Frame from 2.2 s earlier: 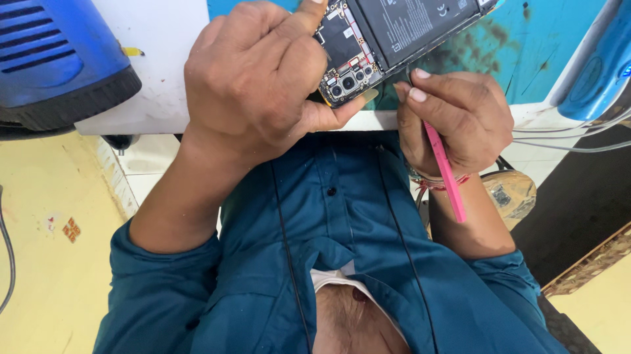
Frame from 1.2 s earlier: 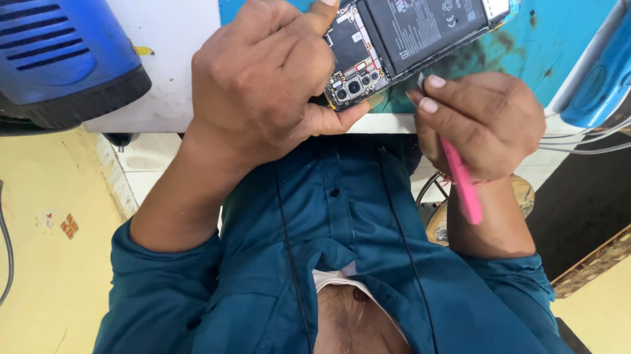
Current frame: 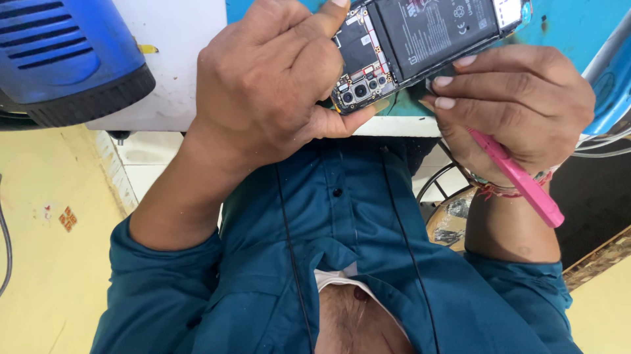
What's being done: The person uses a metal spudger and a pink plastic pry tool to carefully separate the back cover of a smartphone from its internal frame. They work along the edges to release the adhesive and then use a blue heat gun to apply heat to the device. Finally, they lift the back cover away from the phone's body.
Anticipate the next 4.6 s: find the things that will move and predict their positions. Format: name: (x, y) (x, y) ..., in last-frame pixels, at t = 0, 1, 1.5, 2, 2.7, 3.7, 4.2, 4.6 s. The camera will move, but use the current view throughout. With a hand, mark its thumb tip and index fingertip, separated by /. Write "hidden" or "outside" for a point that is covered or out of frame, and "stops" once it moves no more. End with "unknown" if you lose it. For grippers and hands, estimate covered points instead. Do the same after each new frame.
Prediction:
pink utility knife (pry tool): (501, 159) (467, 152) (500, 160) (531, 147) (524, 153) (501, 162) (484, 165) (458, 168)
left hand: (342, 117)/(310, 72) (347, 115)/(305, 80) (350, 114)/(304, 83) (354, 113)/(305, 80) (352, 117)/(305, 81) (356, 111)/(314, 78) (348, 112)/(309, 84) (356, 119)/(304, 93)
right hand: (426, 98)/(439, 98) (423, 102)/(426, 103) (422, 112)/(441, 108) (430, 100)/(445, 91) (427, 106)/(438, 101) (429, 114)/(440, 108) (422, 112)/(428, 110) (420, 103)/(421, 109)

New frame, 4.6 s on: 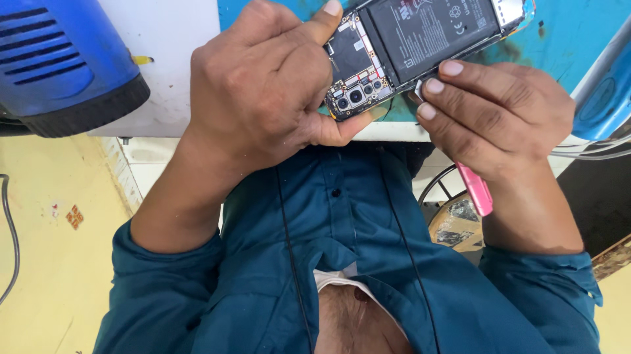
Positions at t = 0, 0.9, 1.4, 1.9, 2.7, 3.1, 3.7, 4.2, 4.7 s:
opened smartphone with exposed battery: (416, 41) (414, 18) (419, 22) (418, 25) (414, 34) (417, 35) (413, 30) (408, 26) (421, 36)
pink utility knife (pry tool): (461, 165) (459, 159) (459, 157) (456, 156) (466, 161) (460, 163) (517, 156) (459, 161) (506, 155)
left hand: (357, 115)/(303, 88) (365, 101)/(321, 76) (367, 106)/(320, 86) (370, 101)/(319, 88) (372, 108)/(317, 85) (374, 112)/(317, 84) (371, 108)/(316, 77) (372, 107)/(321, 64) (372, 110)/(321, 69)
right hand: (423, 98)/(423, 105) (416, 85)/(439, 95) (416, 83)/(440, 94) (417, 82)/(439, 99) (435, 91)/(454, 110) (422, 89)/(442, 105) (425, 83)/(451, 84) (423, 86)/(428, 91) (435, 98)/(446, 95)

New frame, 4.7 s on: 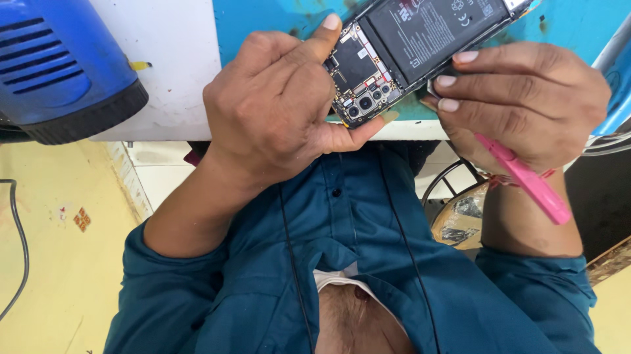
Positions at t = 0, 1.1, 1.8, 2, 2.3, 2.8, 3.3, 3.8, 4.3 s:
pink utility knife (pry tool): (505, 157) (491, 157) (514, 157) (526, 157) (538, 148) (481, 156) (496, 159) (508, 160) (467, 159)
left hand: (372, 116)/(321, 80) (364, 122)/(320, 74) (372, 119)/(322, 63) (372, 121)/(323, 67) (364, 125)/(316, 87) (359, 122)/(308, 103) (363, 115)/(309, 89) (363, 121)/(315, 75) (357, 119)/(314, 89)
right hand: (433, 103)/(443, 100) (432, 103)/(434, 98) (439, 114)/(446, 102) (441, 112)/(449, 102) (439, 113)/(441, 100) (432, 97)/(430, 97) (426, 103)/(443, 102) (437, 117)/(437, 100) (416, 101)/(422, 103)

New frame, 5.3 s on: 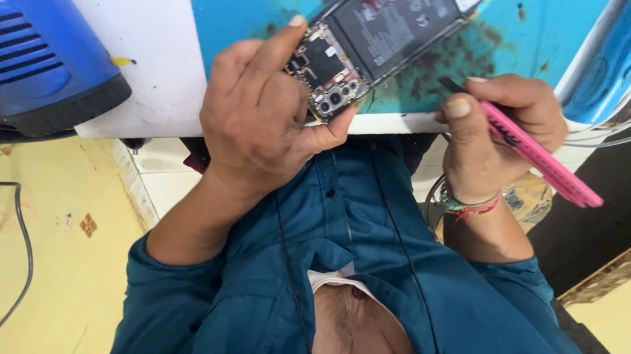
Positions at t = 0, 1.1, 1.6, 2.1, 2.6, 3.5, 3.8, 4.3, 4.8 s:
opened smartphone with exposed battery: (375, 41) (378, 82) (379, 96) (377, 105) (374, 103) (378, 97) stops
pink utility knife (pry tool): (521, 142) (513, 127) (546, 92) (531, 99) (529, 115) (529, 96) (527, 50) (521, 107) (505, 123)
left hand: (353, 102)/(295, 97) (370, 152)/(399, 40) (362, 136)/(368, 86) (360, 139)/(350, 114) (359, 134)/(349, 111) (351, 121)/(344, 104) (350, 120)/(344, 103) (354, 127)/(348, 100) (352, 133)/(345, 100)
right hand: (461, 99)/(480, 88) (457, 86)/(477, 70) (455, 76)/(465, 56) (440, 94)/(455, 80) (430, 96)/(444, 82) (431, 78)/(443, 71) (432, 68)/(445, 57) (431, 88)/(446, 80) (424, 83)/(435, 78)

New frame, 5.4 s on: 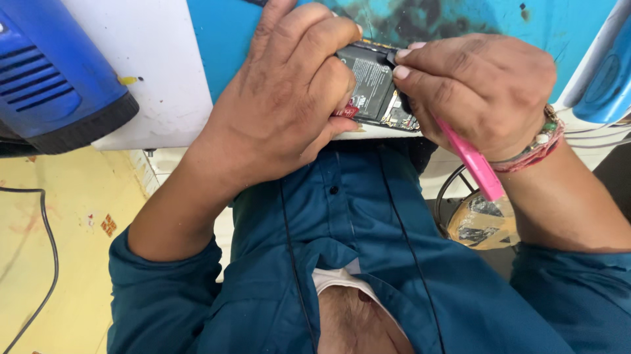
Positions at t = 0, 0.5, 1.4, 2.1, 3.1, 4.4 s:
pink utility knife (pry tool): (452, 136) (449, 136) (517, 141) (427, 30) outside outside
left hand: (350, 131)/(336, 86) (350, 128)/(333, 83) (348, 126)/(328, 87) (346, 129)/(329, 87) (346, 128)/(331, 93) (348, 123)/(355, 49)
right hand: (407, 65)/(402, 67) (403, 78)/(400, 77) (443, 45)/(461, 38) (408, 45)/(413, 25) outside outside

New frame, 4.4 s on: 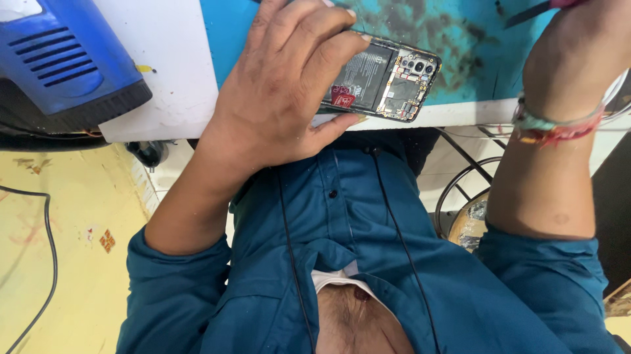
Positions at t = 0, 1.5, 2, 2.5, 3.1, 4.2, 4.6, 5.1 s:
opened smartphone with exposed battery: (355, 73) (354, 72) (353, 73) (352, 70) (367, 61) (369, 44) (368, 44) (356, 46)
pink utility knife (pry tool): (562, 3) (449, 114) (496, 51) (460, 107) (524, 105) (450, 117) (438, 114) (494, 112)
left hand: (348, 119)/(353, 47) (348, 119)/(340, 74) (344, 119)/(333, 78) (345, 120)/(336, 73) (343, 89)/(332, 79) (339, 63)/(355, 45) (336, 64)/(350, 45) (333, 57)/(348, 46)
right hand: outside (409, 64)/(406, 53) (401, 45)/(412, 30) (409, 65)/(415, 54) (464, 69)/(489, 48) (404, 75)/(418, 56) (403, 77)/(411, 70) (409, 89)/(428, 59)

